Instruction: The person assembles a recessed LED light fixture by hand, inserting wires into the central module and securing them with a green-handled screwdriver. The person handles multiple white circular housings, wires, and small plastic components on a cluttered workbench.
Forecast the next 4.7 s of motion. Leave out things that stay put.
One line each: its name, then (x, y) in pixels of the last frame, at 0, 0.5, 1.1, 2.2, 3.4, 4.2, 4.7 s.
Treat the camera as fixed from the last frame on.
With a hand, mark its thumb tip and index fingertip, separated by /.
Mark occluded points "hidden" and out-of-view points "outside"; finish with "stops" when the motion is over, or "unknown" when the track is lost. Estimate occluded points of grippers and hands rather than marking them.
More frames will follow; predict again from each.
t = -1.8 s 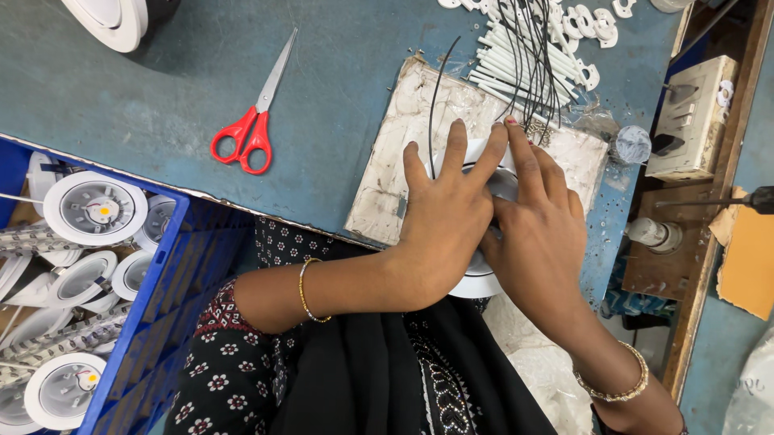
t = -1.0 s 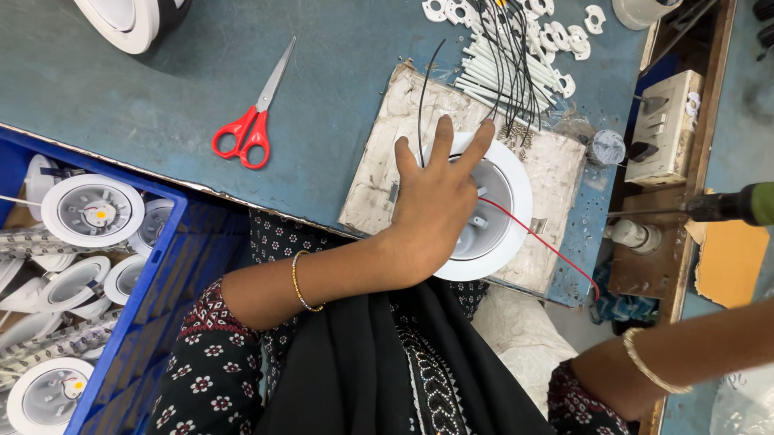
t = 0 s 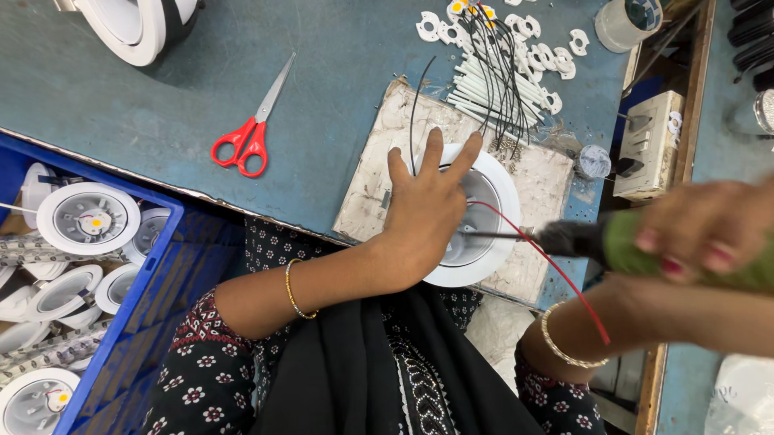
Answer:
green electric screwdriver: (659, 245) (642, 193) (632, 205) (635, 219) (639, 229) (639, 234) (626, 246)
left hand: (435, 227)/(438, 214) (441, 218)/(440, 208) (440, 218)/(438, 206) (444, 222)/(440, 213) (445, 224)/(444, 216) (450, 216)/(447, 209) (452, 211)/(448, 207)
right hand: outside/(713, 237) outside/(629, 173) (755, 297)/(620, 182) (752, 328)/(610, 207) (754, 343)/(625, 212) (741, 318)/(608, 222) (721, 330)/(577, 216)

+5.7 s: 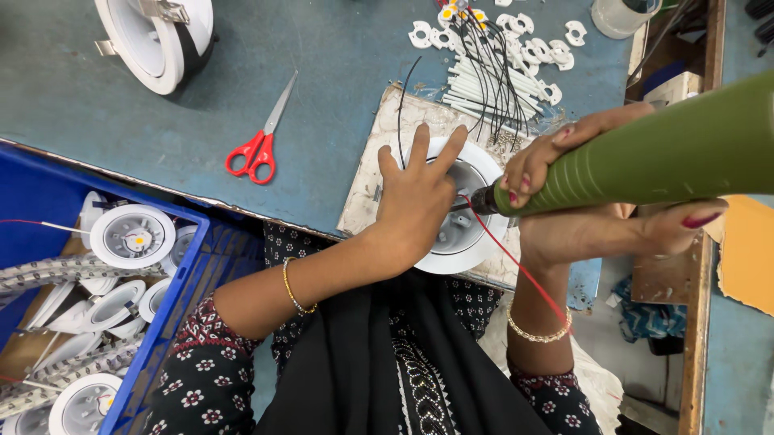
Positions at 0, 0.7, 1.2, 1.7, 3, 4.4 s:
white round LED light housing with red and black wires: (450, 207) (444, 197) (445, 198) (448, 192) (443, 196) (436, 199)
green electric screwdriver: (623, 161) (608, 183) (616, 180) (605, 179) outside outside
left hand: (435, 202)/(433, 196) (432, 194)/(431, 186) (434, 192)/(429, 187) (439, 182)/(434, 178) (394, 169)/(382, 116) (380, 174)/(379, 135)
right hand: (693, 254)/(564, 171) (715, 283)/(580, 161) (753, 282)/(580, 179) (725, 252)/(555, 149) (608, 256)/(632, 242) (415, 215)/(430, 192)

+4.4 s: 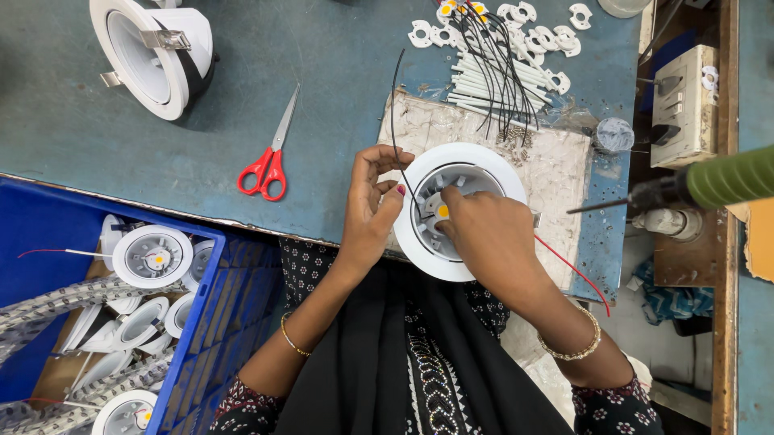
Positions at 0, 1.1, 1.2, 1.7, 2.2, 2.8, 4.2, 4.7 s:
white round LED light housing with red and black wires: (458, 211) (457, 209) (457, 209) (457, 209) (460, 205) (464, 206) (449, 196) (455, 202)
green electric screwdriver: (726, 180) (726, 180) (726, 180) (726, 180) (726, 180) (726, 180) (726, 180) (733, 207)
left hand: (401, 191)/(397, 152) (396, 189)/(394, 150) (397, 186)/(395, 148) (401, 183)/(400, 150) (407, 175)/(406, 145) (409, 176)/(409, 149) (396, 176)/(401, 148) (400, 179)/(405, 154)
right hand: (437, 227)/(451, 203) (462, 221)/(459, 194) (528, 196)/(520, 169) (534, 164)/(532, 153) (507, 160)/(509, 148) (540, 144)/(544, 133) unknown

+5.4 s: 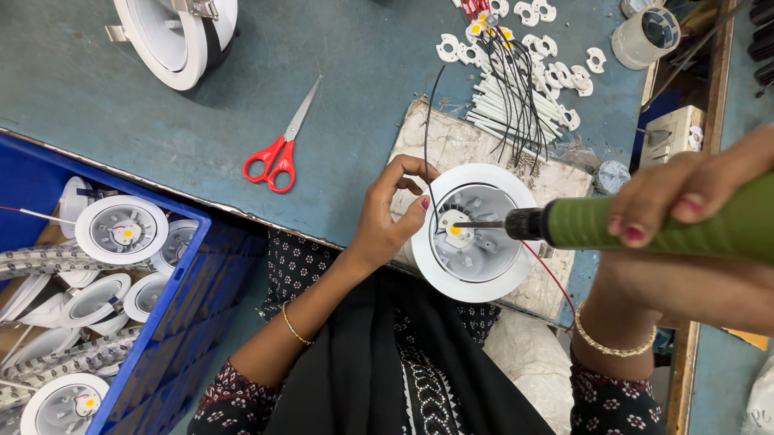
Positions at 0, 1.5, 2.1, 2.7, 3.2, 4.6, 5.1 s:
white round LED light housing with red and black wires: (475, 232) (474, 233) (476, 230) (478, 228) (480, 228) (498, 235) (501, 232)
green electric screwdriver: (653, 225) (638, 205) (630, 215) (654, 243) (644, 245) (683, 274) (676, 269)
left hand: (424, 203)/(431, 175) (424, 203)/(432, 176) (427, 202)/(435, 175) (429, 201)/(436, 174) (431, 201)/(437, 174) (472, 220)/(464, 175) (480, 213)/(467, 175)
right hand: outside/(723, 179) (743, 293)/(642, 159) (619, 189)/(608, 171) (762, 224)/(697, 228) (732, 226)/(682, 236) outside/(721, 262) outside/(723, 259)

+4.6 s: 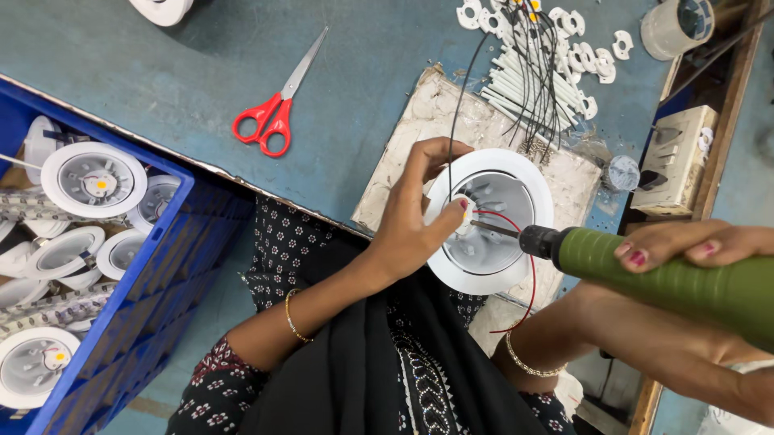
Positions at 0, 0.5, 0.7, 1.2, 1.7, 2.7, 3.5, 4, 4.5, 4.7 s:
white round LED light housing with red and black wires: (487, 221) (490, 218) (489, 218) (495, 200) (496, 188) (503, 224) (504, 223) (491, 230) (481, 221) (472, 211)
green electric screwdriver: (665, 275) (655, 255) (653, 246) (616, 222) (598, 225) (667, 267) hidden outside outside outside
left hand: (461, 202)/(458, 153) (471, 196)/(461, 153) (471, 195)/(461, 153) (481, 191)/(466, 143) (483, 189)/(466, 146) (488, 191)/(473, 159) (480, 193)/(468, 162) (462, 198)/(457, 169) (445, 241)/(438, 164) (438, 202)/(462, 139)
right hand: (765, 392)/(715, 270) (759, 345)/(711, 265) outside/(711, 250) outside/(728, 255) outside/(723, 248) outside/(718, 222) (724, 217)/(720, 186) outside unknown

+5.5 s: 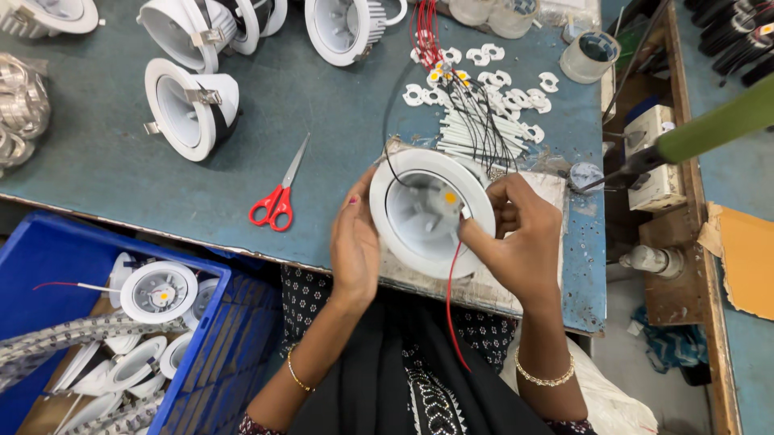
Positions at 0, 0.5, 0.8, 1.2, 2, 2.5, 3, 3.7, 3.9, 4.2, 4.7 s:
white round LED light housing with red and black wires: (432, 213) (418, 180) (442, 176) (454, 166) (442, 223) (434, 218) (428, 222) (422, 224) stops
left hand: (356, 198)/(378, 172) (378, 189)/(401, 178) (370, 180)/(385, 167) (348, 166)/(366, 147) (492, 144)/(479, 164) (393, 119)/(413, 126) (390, 206)/(396, 213) (381, 229)/(385, 225) (379, 229)/(385, 226) (378, 229)/(384, 226) (370, 234)/(378, 220)
right hand: (463, 219)/(481, 208) (405, 248)/(422, 241) (475, 190)/(495, 181) (496, 171)/(491, 148) (475, 217)/(483, 211) (471, 225)/(473, 220) (459, 133)/(451, 107) (444, 236)/(449, 237) (434, 234)/(437, 237) (427, 235)/(431, 236) (417, 235)/(419, 235)

